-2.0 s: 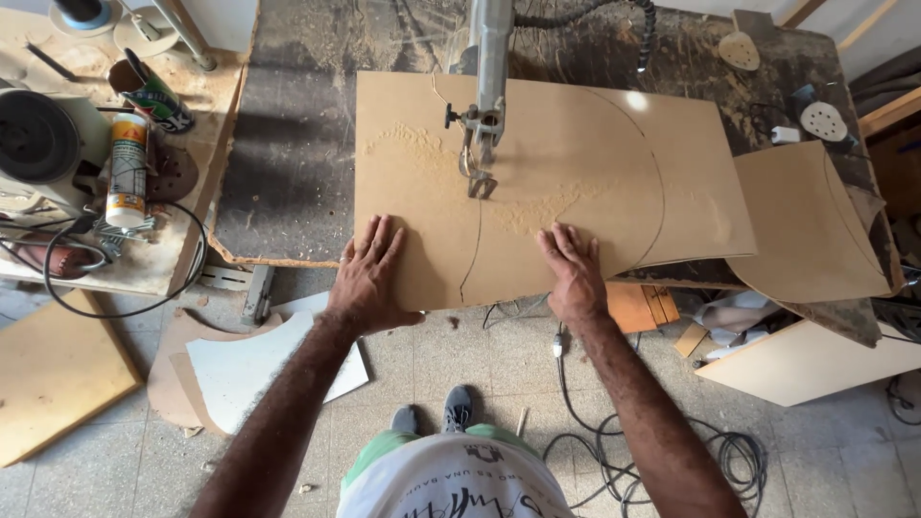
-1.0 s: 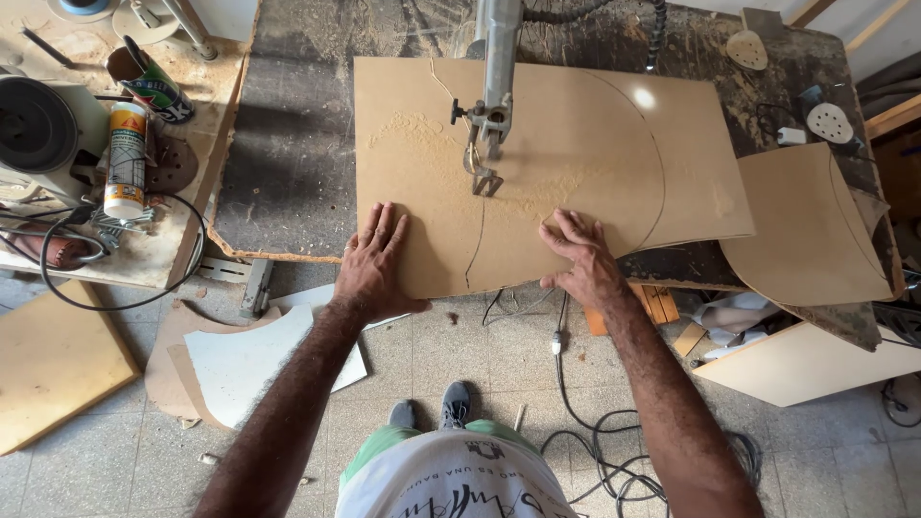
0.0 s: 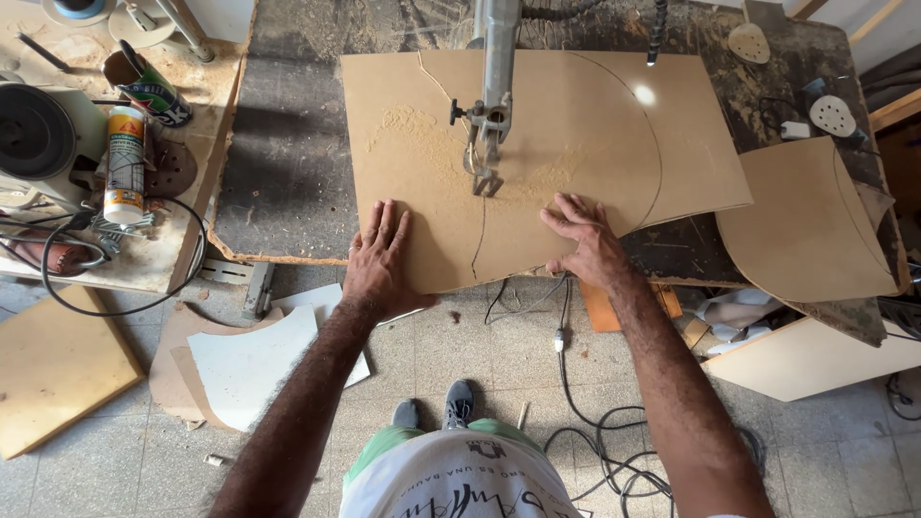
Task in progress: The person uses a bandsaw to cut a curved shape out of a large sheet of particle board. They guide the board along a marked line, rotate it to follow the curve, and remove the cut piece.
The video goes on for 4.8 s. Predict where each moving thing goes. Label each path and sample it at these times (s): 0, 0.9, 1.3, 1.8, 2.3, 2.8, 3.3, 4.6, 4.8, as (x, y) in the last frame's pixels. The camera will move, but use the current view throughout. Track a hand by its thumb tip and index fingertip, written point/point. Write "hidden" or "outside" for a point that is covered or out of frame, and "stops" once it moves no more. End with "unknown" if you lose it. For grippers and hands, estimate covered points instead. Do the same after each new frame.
large tan particle board sheet with curved pencil lines: (547, 163) (536, 150) (533, 144) (529, 139) (522, 136) (517, 128) (514, 124) (510, 115) (511, 115)
left hand: (435, 303)/(408, 212) (446, 297)/(409, 208) (449, 294)/(408, 205) (452, 290)/(409, 203) (457, 285)/(409, 201) (470, 276)/(408, 198) (466, 266)/(409, 195) (465, 253)/(407, 185) (463, 251)/(407, 182)
right hand: (544, 271)/(539, 212) (546, 255)/(539, 198) (545, 245)/(535, 203) (539, 240)/(534, 202) (539, 229)/(534, 192) (539, 220)/(534, 184) (542, 211)/(534, 176) (539, 200)/(532, 165) (539, 200)/(532, 165)

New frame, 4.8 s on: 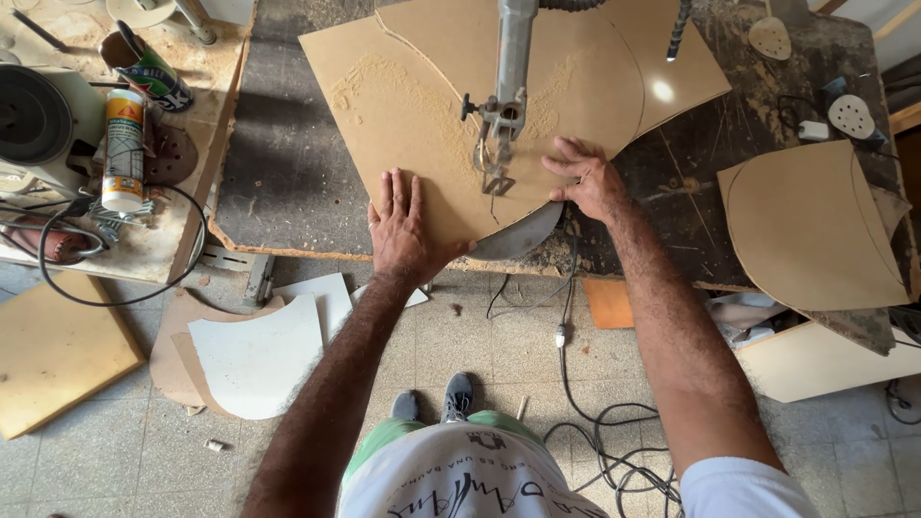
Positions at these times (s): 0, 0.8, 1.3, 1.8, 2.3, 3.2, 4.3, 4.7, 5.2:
large tan particle board sheet with curved pencil lines: (525, 108) (528, 106) (529, 103) (529, 101) (531, 100) (537, 110) (560, 266) (561, 306) (583, 305)
left hand: (471, 248)/(416, 175) (472, 244)/(416, 170) (470, 244)/(416, 170) (471, 243)/(414, 168) (471, 242)/(415, 167) (449, 227)/(363, 189) (380, 341)/(335, 252) (378, 390)/(337, 297) (409, 405)/(358, 316)
right hand: (549, 196)/(543, 160) (547, 193)/(544, 157) (547, 194)/(543, 156) (546, 193)/(542, 156) (546, 194)/(545, 155) (606, 163)/(617, 168) (577, 376)/(578, 374) (580, 430)/(587, 425) (614, 420)/(621, 417)

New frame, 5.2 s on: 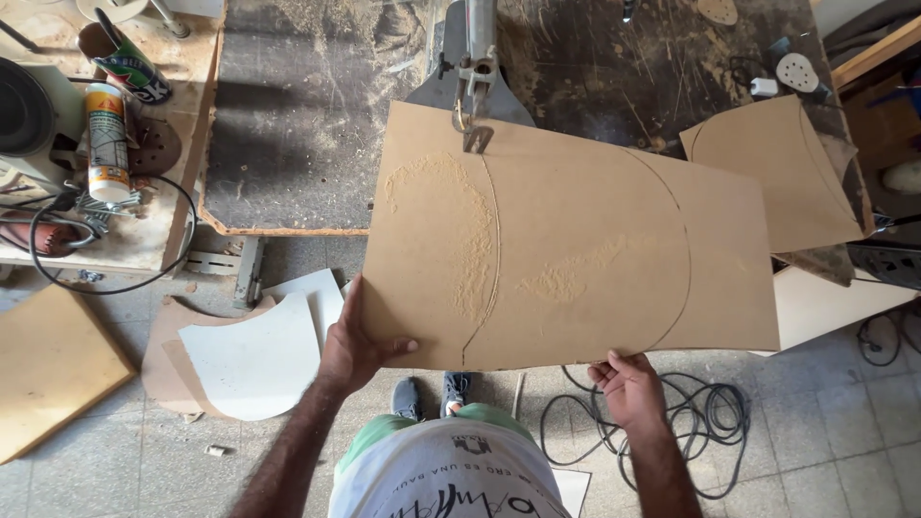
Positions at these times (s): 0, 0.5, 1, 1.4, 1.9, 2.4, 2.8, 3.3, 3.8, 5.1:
large tan particle board sheet with curved pencil lines: (568, 246) (548, 264) (554, 262) (583, 251) (568, 287) (516, 363) (500, 481) (389, 420) (326, 398) (311, 284)
left hand: (414, 349)/(358, 274) (365, 321)/(329, 255) (375, 317)/(339, 279) (435, 346)/(393, 318) (400, 379)/(392, 405) (414, 503)/(421, 495) (511, 445)/(500, 441) outside (178, 506)/(184, 502) (159, 352)/(167, 356)
right hand: (608, 357)/(614, 353) (565, 388)/(564, 387) (594, 375)/(584, 380) (643, 334)/(640, 330) (629, 385)/(620, 385) (519, 453)/(546, 444) (555, 448)/(561, 446) (642, 345)/(654, 367) (565, 320)/(562, 317) (536, 335)/(575, 298)

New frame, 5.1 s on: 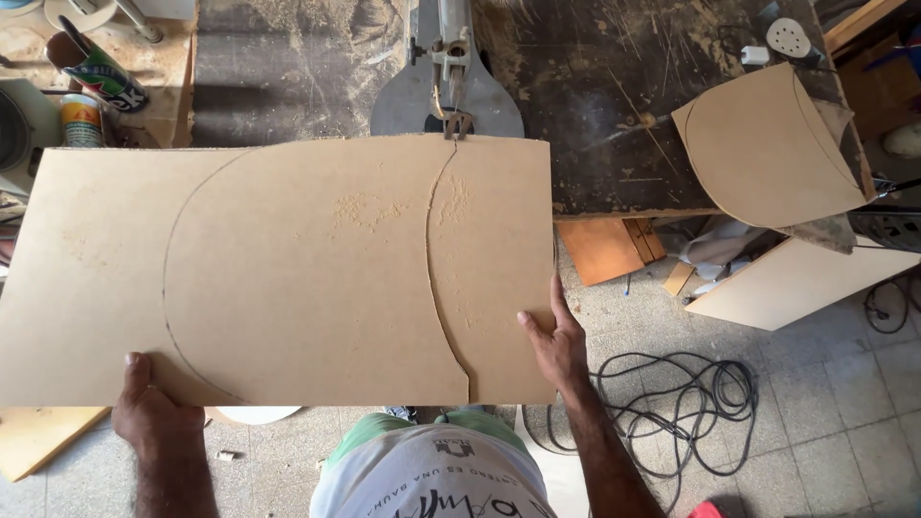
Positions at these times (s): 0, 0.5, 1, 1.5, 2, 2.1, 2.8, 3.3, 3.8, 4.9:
large tan particle board sheet with curved pencil lines: (288, 273) (287, 268) (288, 266) (289, 260) (288, 259) (288, 260) (298, 264) (303, 271) (316, 279) (330, 285)
left hand: (137, 350)/(148, 354) (141, 348)/(150, 354) (141, 345)/(153, 351) (141, 341)/(153, 349) (141, 340)/(152, 349) (142, 340)/(152, 349) (154, 354)/(165, 358) (169, 368)/(180, 370) (229, 402)/(200, 385) (215, 402)/(240, 408)
right hand: (521, 312)/(560, 273) (520, 307)/(558, 270) (520, 304)/(556, 266) (520, 298)/(556, 262) (520, 295)/(556, 260) (521, 295)/(557, 258) (529, 288)/(563, 252) (538, 281)/(567, 244) (548, 272)/(575, 235) (556, 260)/(579, 222)

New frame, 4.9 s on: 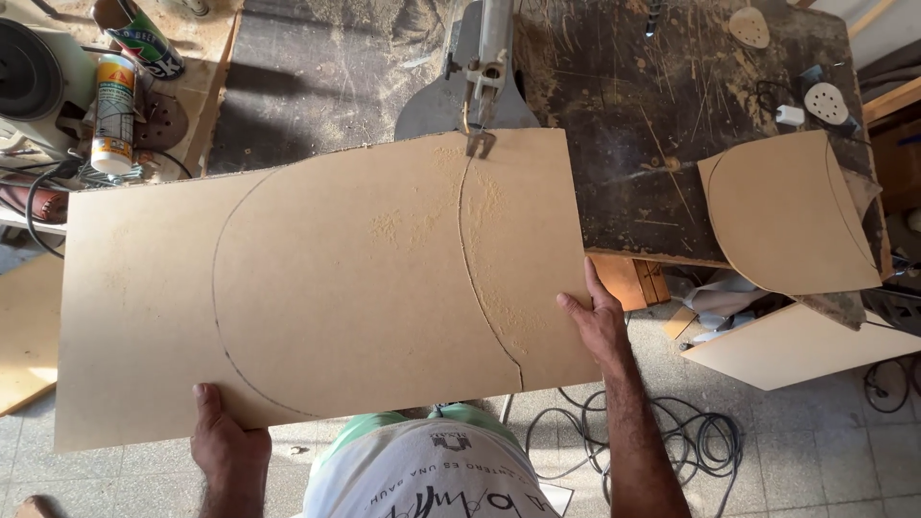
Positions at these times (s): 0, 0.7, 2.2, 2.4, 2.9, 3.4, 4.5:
large tan particle board sheet with curved pencil lines: (331, 285) (339, 294) (385, 313) (387, 314) (388, 312) (391, 312) (398, 313)
left hand: (199, 384)/(223, 392) (238, 411)/(239, 407) (345, 461)/(379, 467) (347, 461)/(379, 470) (347, 458)/(373, 478) (353, 459)/(383, 469) (372, 455)/(413, 454)
right hand: (560, 295)/(589, 259) (572, 284)/(598, 246) (606, 247)/(620, 216) (606, 245)/(620, 215) (606, 244)/(620, 213) (607, 240)/(621, 210) (611, 229)/(622, 199)

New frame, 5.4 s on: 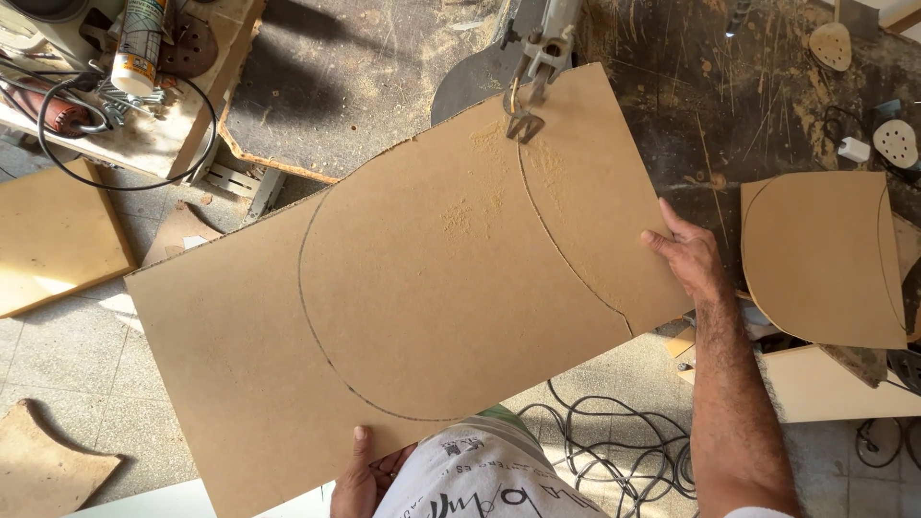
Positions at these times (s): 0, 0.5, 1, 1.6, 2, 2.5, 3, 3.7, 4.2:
large tan particle board sheet with curved pencil lines: (406, 285) (409, 285) (408, 281) (402, 274) (341, 302) (332, 299) (353, 319) (515, 273) (540, 259)
narrow curved board offcut, tan with a white back: hidden hidden hidden hidden (658, 257) (626, 493) stops
left hand: (359, 426)/(397, 437) (367, 424)/(404, 428) (366, 421)/(399, 428) (354, 410)/(382, 415) (310, 418)/(340, 432) (299, 415)/(319, 421) (156, 437)/(163, 467) (383, 409)/(386, 403) (418, 382)/(421, 377)
right hand: (644, 235)/(663, 205) (648, 230)/(664, 199) (647, 227)/(663, 197) (647, 224)/(665, 195) (687, 307)/(711, 285) (561, 377)/(549, 349) (532, 439)/(520, 416) (595, 356)/(611, 337) (610, 316)/(655, 306)

